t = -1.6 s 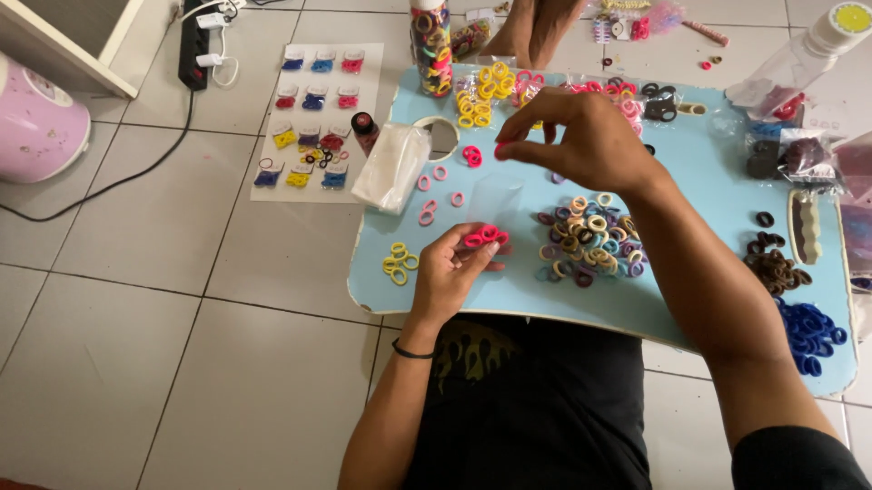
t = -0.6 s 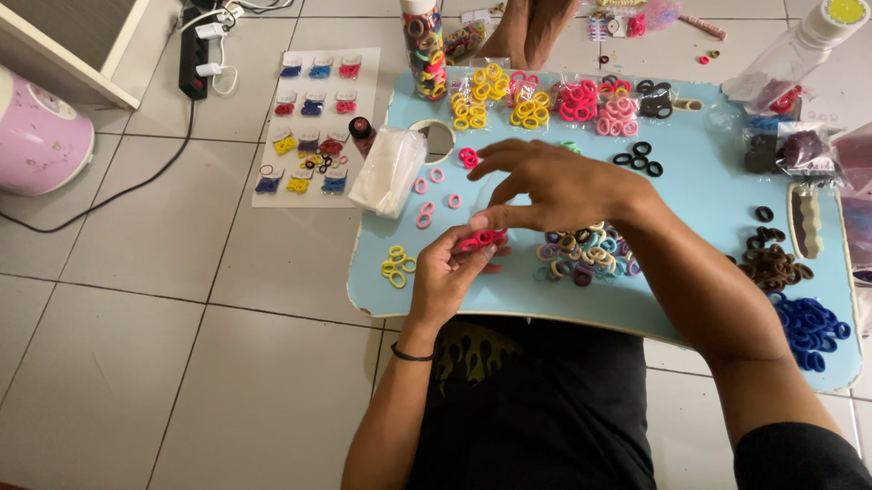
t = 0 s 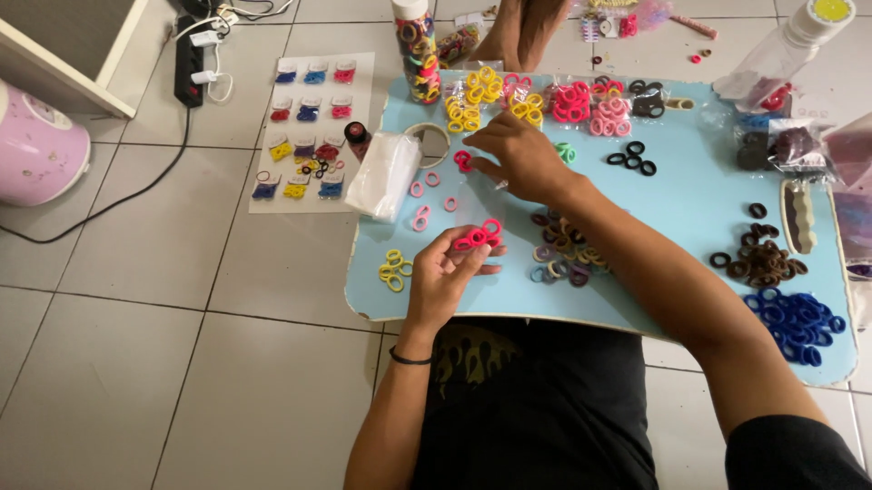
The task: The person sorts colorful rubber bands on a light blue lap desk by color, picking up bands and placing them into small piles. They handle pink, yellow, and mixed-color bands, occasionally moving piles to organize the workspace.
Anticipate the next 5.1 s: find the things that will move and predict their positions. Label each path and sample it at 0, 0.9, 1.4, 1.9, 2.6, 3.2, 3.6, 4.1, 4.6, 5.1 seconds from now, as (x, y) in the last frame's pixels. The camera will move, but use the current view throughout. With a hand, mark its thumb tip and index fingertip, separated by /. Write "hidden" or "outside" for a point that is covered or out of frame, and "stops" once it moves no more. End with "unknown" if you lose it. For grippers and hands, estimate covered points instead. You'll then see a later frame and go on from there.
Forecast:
hot pink band: (465, 166) (479, 220) hidden hidden hidden hidden hidden hidden hidden hidden
hot pink band: (465, 158) hidden hidden (469, 160) (484, 188) hidden hidden hidden hidden hidden
hot pink band: (461, 157) (461, 157) (461, 157) (461, 157) (461, 157) (461, 157) (467, 163) (473, 167) (476, 183) (482, 209)
right hand: (472, 164)/(467, 146) (464, 181)/(458, 176) (458, 240)/(475, 241) (461, 168)/(458, 153) (482, 190)/(478, 178) (473, 242)/(489, 233) (464, 166)/(454, 146) (481, 173)/(465, 160) (483, 170)/(485, 170) (477, 203)/(472, 199)

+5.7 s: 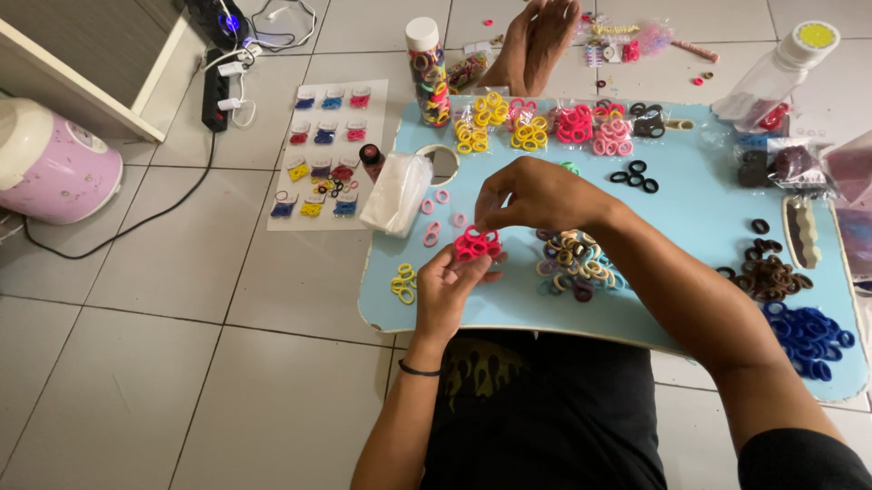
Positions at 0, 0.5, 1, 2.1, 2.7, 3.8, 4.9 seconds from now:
small clear bag of hot pink bands: (477, 244) (485, 228) (493, 224) (461, 315) (460, 227) (643, 111) (687, 108)
clear bottle with white and yellow cap: (773, 76) (773, 76) (773, 76) (773, 76) (773, 76) (773, 76) (861, 74)
thin white adhesive backing strip: hidden (451, 200) (449, 220) hidden hidden hidden (792, 434)
left hand: (492, 257)/(490, 241) (455, 208)/(447, 199) (440, 206)/(458, 210) (436, 311)/(422, 304) (465, 261)/(432, 239) (507, 243)/(504, 218) (508, 241)/(505, 217)
right hand: (471, 229)/(474, 217) (486, 201)/(480, 190) (508, 198)/(487, 185) (470, 302)/(468, 297) (457, 248)/(449, 262) (663, 98)/(666, 93) outside

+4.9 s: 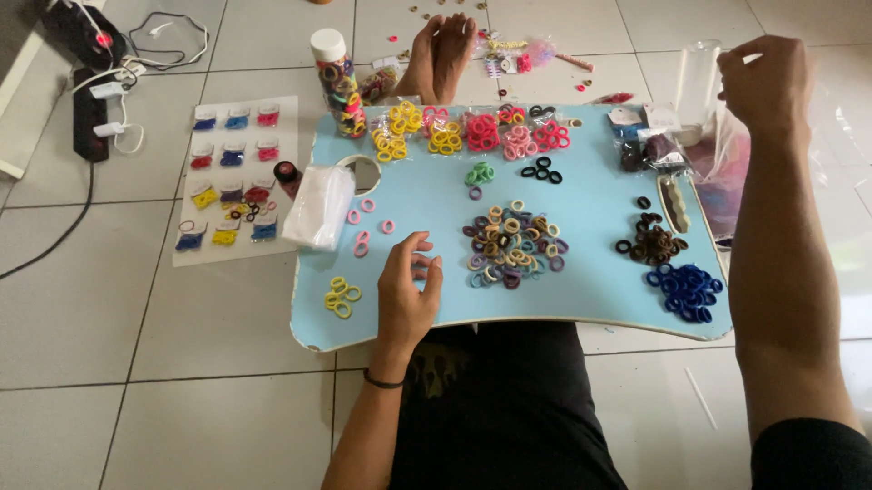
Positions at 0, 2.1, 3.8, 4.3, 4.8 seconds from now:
clear bottle with white and yellow cap: (699, 88) (674, 164) stops
left hand: (435, 261)/(429, 237) (417, 423)/(410, 417) unknown
right hand: (728, 62)/(726, 58) (683, 153)/(696, 158) (638, 202)/(624, 147) (623, 306)/(638, 241) (553, 321)/(553, 266)

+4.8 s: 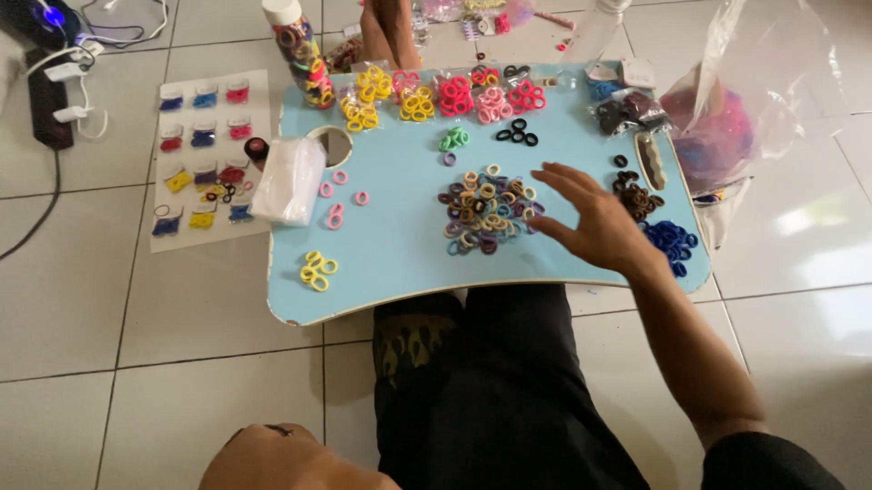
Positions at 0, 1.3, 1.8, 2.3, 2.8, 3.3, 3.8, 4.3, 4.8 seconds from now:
tan band: hidden (482, 196) (455, 172) (405, 161) (395, 161) stops
left hand: outside (477, 200)/(483, 194) (452, 173)/(453, 172) (378, 148)/(390, 149) (350, 179)/(354, 178) (345, 189)/(343, 187) (349, 201)/(344, 197) (359, 203)/(357, 196) (467, 196)/(471, 184)
right hand: (530, 226)/(531, 173) (509, 232)/(531, 165) (511, 232)/(533, 166) (510, 232)/(529, 175) (510, 234)/(526, 178) (509, 234)/(527, 179) (510, 233)/(526, 180) (509, 234)/(524, 183) (520, 225)/(529, 182)

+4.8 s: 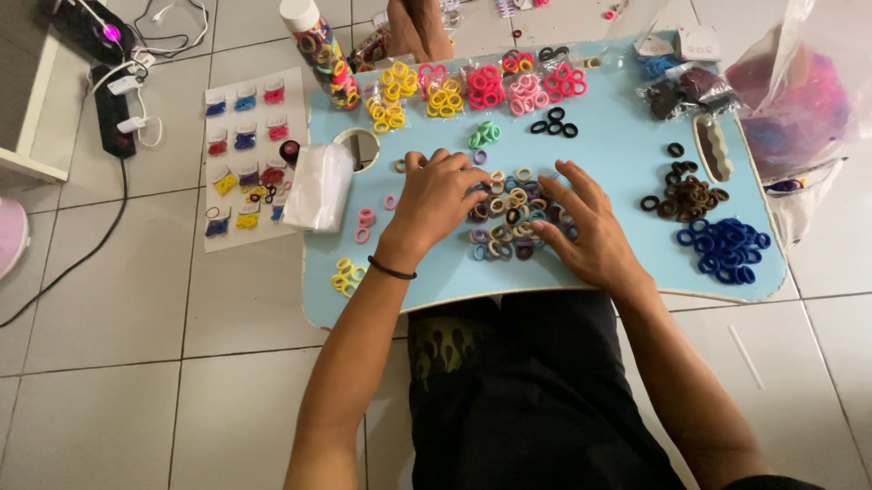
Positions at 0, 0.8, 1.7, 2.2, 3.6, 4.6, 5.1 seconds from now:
peach band: hidden hidden hidden hidden (494, 162) (428, 158) (428, 158)
left hand: (478, 197)/(482, 185) (480, 210)/(480, 205) (438, 179)/(438, 181) (402, 184)/(401, 181) (489, 166)/(479, 167) (512, 194)/(504, 195) (513, 204)/(501, 200)

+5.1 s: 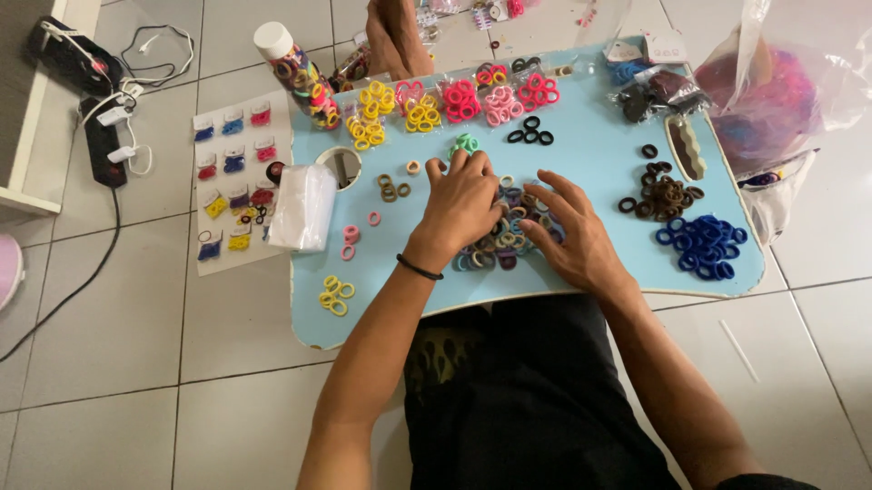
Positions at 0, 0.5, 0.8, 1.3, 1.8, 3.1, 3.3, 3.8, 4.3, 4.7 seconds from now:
cream band: hidden (480, 180) (384, 170) (365, 221) (370, 222) (381, 220) stops
left hand: (497, 208)/(486, 205) (480, 183)/(473, 176) (386, 174)/(388, 164) (360, 220)/(360, 226) (367, 221)/(369, 224) (501, 229)/(505, 221) (499, 221)/(502, 214) (505, 247)/(504, 240) (377, 213)/(374, 208) (358, 225)/(366, 217)
right hand: (521, 225)/(526, 186) (521, 225)/(525, 186) (520, 224)/(522, 187) (519, 225)/(522, 189) (519, 225)/(522, 189) (562, 199)/(555, 180) (561, 199)/(555, 181) (558, 201)/(554, 181) stops

